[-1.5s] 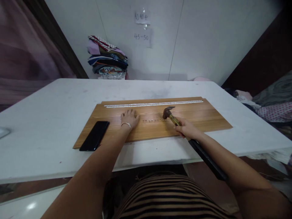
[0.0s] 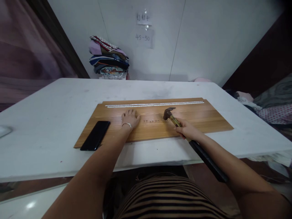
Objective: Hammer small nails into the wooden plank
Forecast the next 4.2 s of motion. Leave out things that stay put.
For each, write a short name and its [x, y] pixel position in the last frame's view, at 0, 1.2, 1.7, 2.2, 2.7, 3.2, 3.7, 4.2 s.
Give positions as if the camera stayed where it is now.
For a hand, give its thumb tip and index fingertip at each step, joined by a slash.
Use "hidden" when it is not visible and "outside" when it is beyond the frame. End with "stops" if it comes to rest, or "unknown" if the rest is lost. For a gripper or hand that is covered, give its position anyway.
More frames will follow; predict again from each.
claw hammer with black grip: [175, 121] [175, 120] [161, 108] [148, 113] [156, 114] [159, 114] stops
left hand: [139, 115]/[137, 112] [136, 113]/[135, 109] [167, 103]/[166, 109] [153, 113]/[150, 118] [158, 115]/[157, 119] [161, 116]/[159, 120] stops
right hand: [174, 130]/[170, 123] [173, 128]/[169, 118] [159, 114]/[156, 106] [193, 109]/[193, 108] [193, 111]/[193, 113] stops

